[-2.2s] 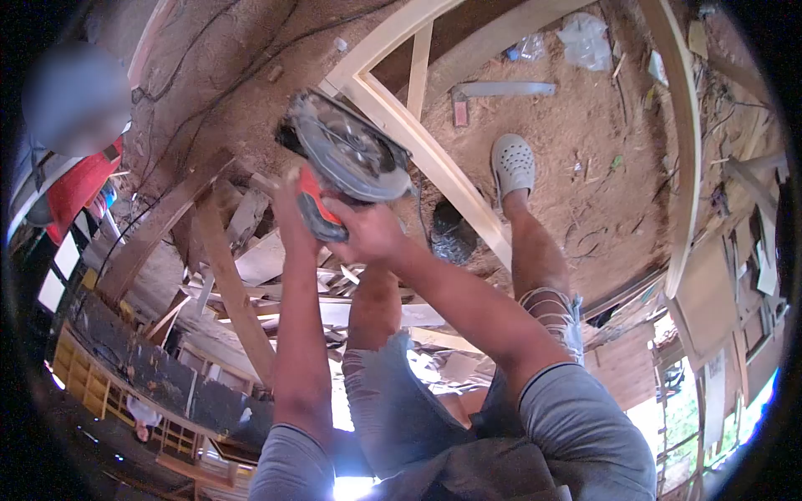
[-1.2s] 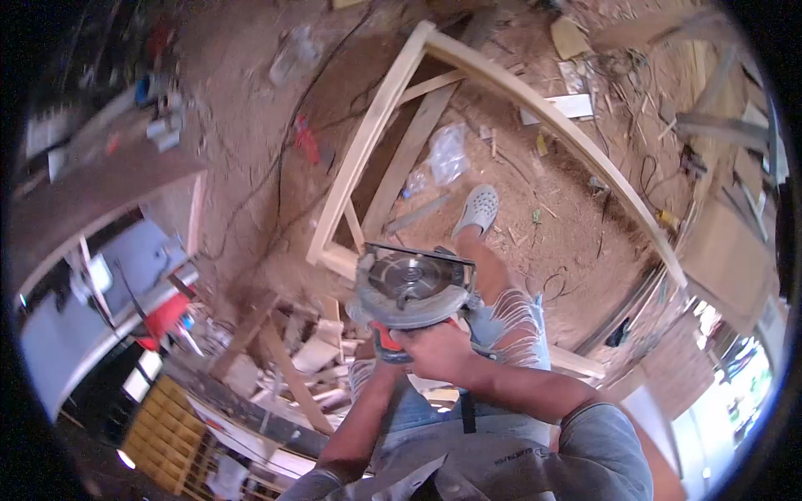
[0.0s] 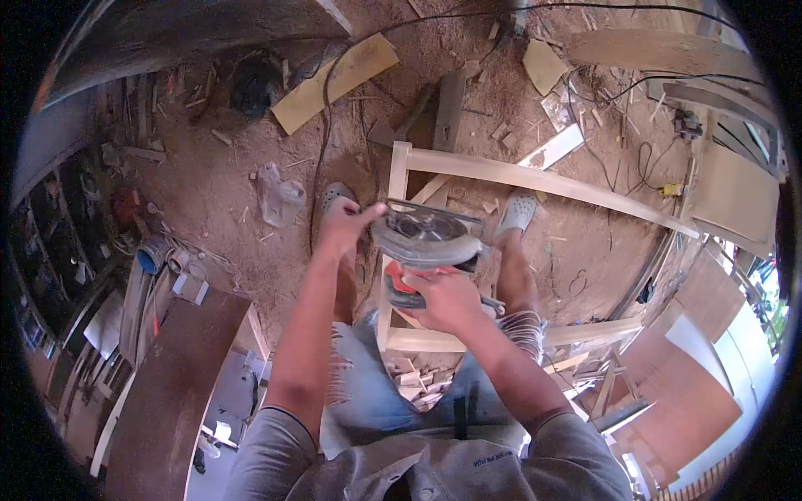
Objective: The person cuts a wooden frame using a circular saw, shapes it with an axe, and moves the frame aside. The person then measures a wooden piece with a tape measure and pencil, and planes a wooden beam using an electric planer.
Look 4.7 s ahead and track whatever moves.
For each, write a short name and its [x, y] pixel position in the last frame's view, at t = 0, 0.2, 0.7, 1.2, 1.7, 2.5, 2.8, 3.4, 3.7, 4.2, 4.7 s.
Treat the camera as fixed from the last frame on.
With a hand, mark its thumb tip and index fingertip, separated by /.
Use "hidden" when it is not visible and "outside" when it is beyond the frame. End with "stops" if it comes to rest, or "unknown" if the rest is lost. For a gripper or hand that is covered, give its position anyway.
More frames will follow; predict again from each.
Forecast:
grey and orange circular saw: [426, 248] [456, 197] [492, 161] [486, 165] [486, 166] [481, 166] [483, 164] [477, 163] [478, 162] [476, 161] [471, 160]
left hand: [380, 206]/[358, 211] [386, 161]/[376, 176] [410, 146]/[399, 159] [457, 219]/[443, 196] [429, 206]/[426, 195] [419, 200]/[420, 193] [420, 196]/[424, 190] [414, 206]/[419, 190] [412, 194]/[419, 187] [417, 196]/[419, 185] [422, 200]/[418, 190]
right hand: [406, 312]/[409, 277] [424, 267]/[423, 235] [464, 222]/[451, 206] [463, 221]/[450, 205] [458, 223]/[451, 209] [450, 221]/[446, 209] [448, 220]/[444, 209] [446, 218]/[438, 209] [444, 216]/[436, 209] [435, 218]/[431, 207] [428, 218]/[424, 207]

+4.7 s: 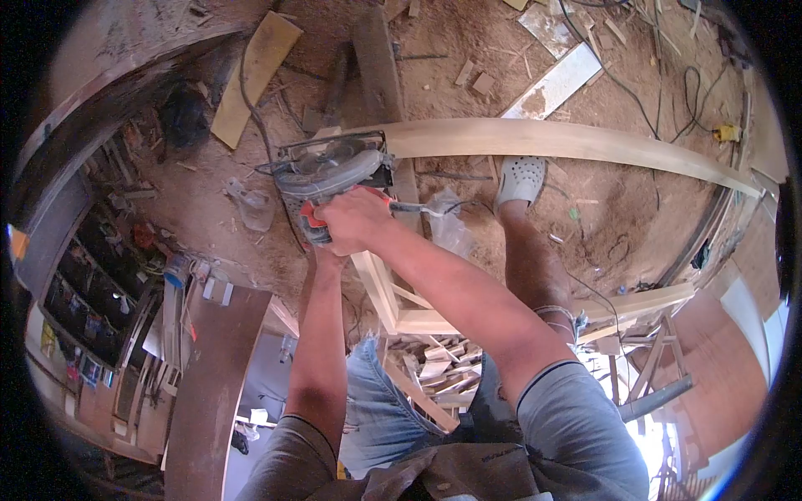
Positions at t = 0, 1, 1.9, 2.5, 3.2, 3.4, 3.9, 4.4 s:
grey and orange circular saw: [331, 175] [324, 179] [334, 224] [347, 260] [600, 257] [605, 239] [578, 215] [578, 215]
short-handled axe: [333, 95] [333, 95] [333, 95] [333, 95] [333, 95] [333, 95] [333, 95] [295, 92]
right hand: [336, 243]/[335, 226] [329, 247]/[325, 226] [347, 307]/[336, 275] [315, 328]/[334, 303] [573, 244]/[588, 248] [570, 232]/[589, 226] [371, 156]/[381, 149] [283, 92]/[298, 83]

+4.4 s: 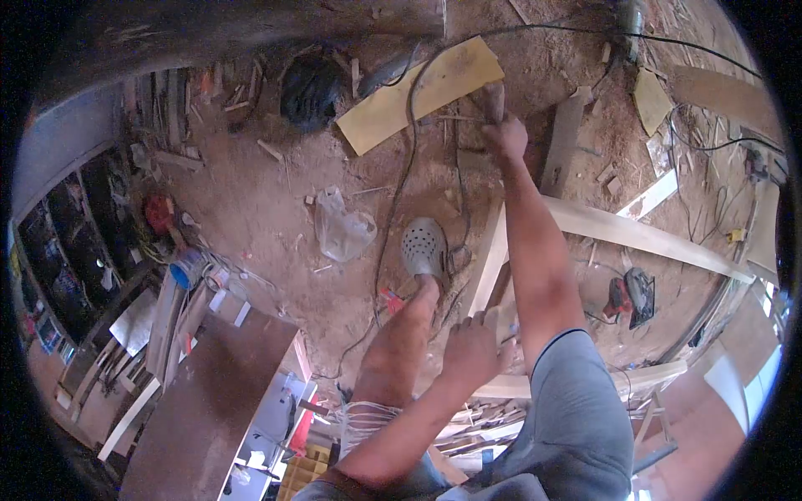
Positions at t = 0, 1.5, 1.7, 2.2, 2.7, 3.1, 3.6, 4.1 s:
short-handled axe: [490, 132] outside outside outside outside stops
wide chisel with wooden handle: hidden [597, 492] [597, 492] [597, 492] [597, 492] [595, 493] outside outside
right hand: [481, 126]/[493, 124] outside outside outside outside stops

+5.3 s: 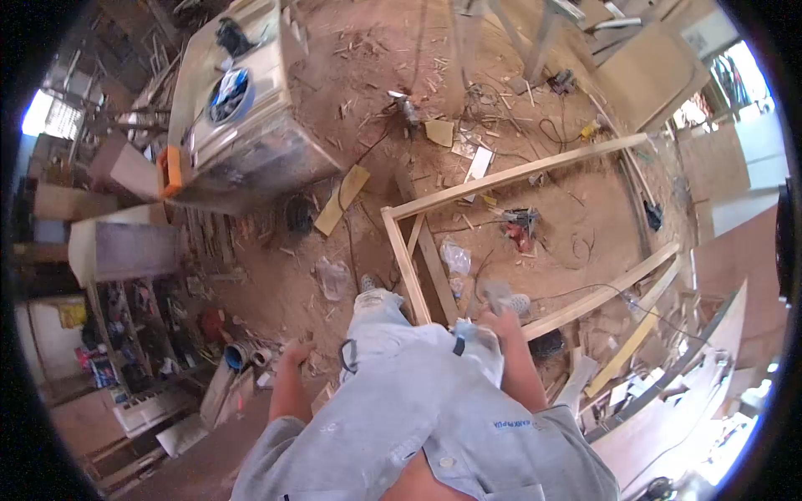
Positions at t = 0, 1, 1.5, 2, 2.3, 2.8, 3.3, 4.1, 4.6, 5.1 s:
short-handled axe: [496, 301] [481, 179] [453, 180] [400, 157] [393, 144] hidden hidden [412, 149] [344, 125] [338, 172]
wide chisel with wooden handle: [305, 354] [273, 283] [345, 170] [374, 184] [377, 187] [376, 188] [377, 190] [321, 177] [320, 138] [327, 165]
left hand: [315, 345]/[308, 343] [282, 263]/[276, 270] [353, 159]/[348, 164] [378, 170]/[374, 175] [382, 172]/[378, 178] [381, 175]/[377, 179] [382, 177]/[379, 181] [330, 169]/[324, 170] [329, 137]/[331, 134] [329, 180]/[327, 167]
right hand: [483, 314]/[490, 307] [471, 197]/[485, 196] [441, 188]/[453, 194] [395, 165]/[405, 163] [388, 146]/[393, 143] [378, 147]/[379, 145] [375, 141]/[378, 140] [406, 162]/[416, 162] [317, 144]/[332, 141] [347, 335]/[348, 337]

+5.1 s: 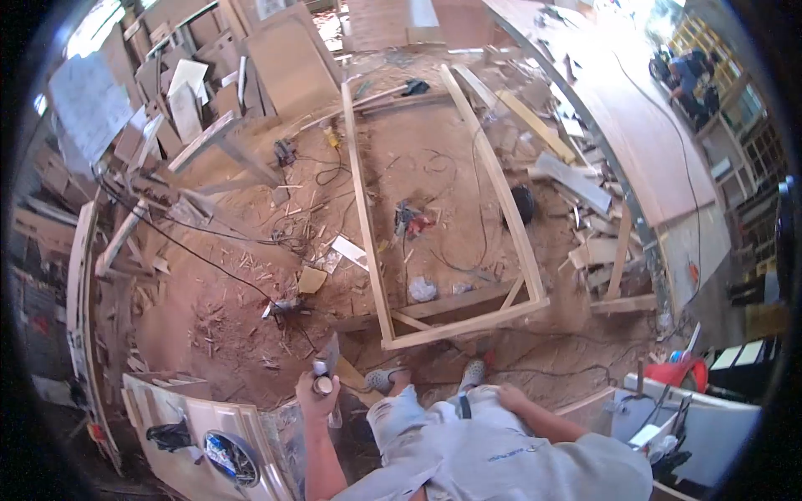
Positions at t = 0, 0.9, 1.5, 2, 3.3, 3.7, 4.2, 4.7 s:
short-handled axe: [331, 369] [461, 364] [483, 376] [456, 379] [558, 298] [592, 286] [605, 263] [598, 308]
wide chisel with wooden handle: [322, 380] [449, 366] [469, 380] [445, 384] [557, 304] [593, 289] [599, 263] [575, 277]
left hand: [337, 379]/[324, 378] [448, 380]/[446, 371] [472, 392]/[472, 383] [442, 397]/[444, 391] [562, 313]/[556, 307] [599, 296]/[593, 290] [609, 267]/[603, 269] [583, 284]/[578, 284]
right hand: [493, 388]/[497, 389] [472, 484]/[464, 485] [507, 438]/[498, 437] [538, 382]/[529, 381] [680, 215]/[679, 213] [679, 201]/[680, 201] [608, 289]/[598, 287] [592, 309]/[591, 314]

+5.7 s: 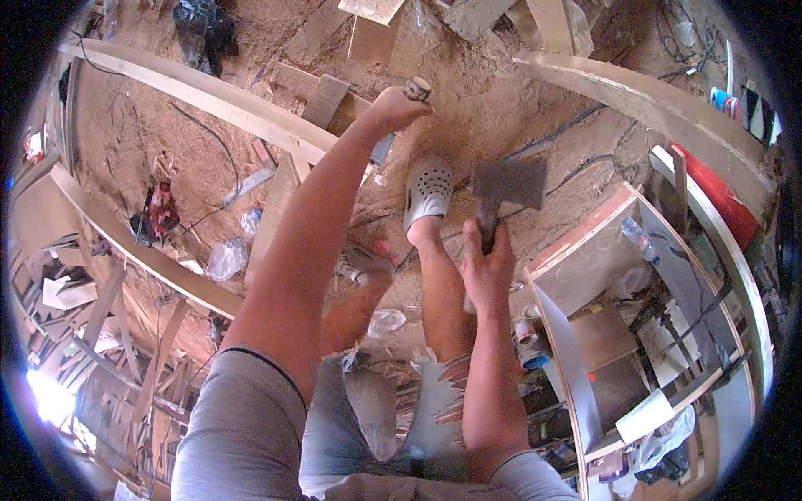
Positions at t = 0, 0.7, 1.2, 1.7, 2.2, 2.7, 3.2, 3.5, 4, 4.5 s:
short-handled axe: [499, 200] [468, 100] [439, 112] [439, 118] [438, 134] [446, 182] [393, 142] [424, 88] [409, 106] [409, 106]
wide chisel with wooden handle: [399, 119] [399, 135] [389, 159] [380, 172] [369, 190] [377, 228] [354, 193] [373, 130] hidden hidden
pale wooden door frame: [307, 150] [307, 150] [307, 150] [307, 150] [307, 150] [307, 150] [307, 150] [307, 150] [231, 328] [231, 346]
left hand: [431, 115]/[413, 118] [426, 131]/[412, 132] [414, 153]/[400, 156] [406, 164]/[397, 163] [396, 181]/[388, 178] [409, 252]/[399, 232] [353, 314]/[322, 274] [347, 311]/[332, 288] [321, 330]/[314, 315] [334, 345]/[334, 332]
right hand: [468, 227]/[484, 226] [464, 138]/[475, 126] [435, 153]/[450, 141] [446, 160]/[457, 151] [440, 179]/[449, 168] [422, 191]/[414, 205] [342, 188]/[355, 175] [368, 134]/[376, 123] [285, 205]/[295, 185] [298, 295]/[276, 278]

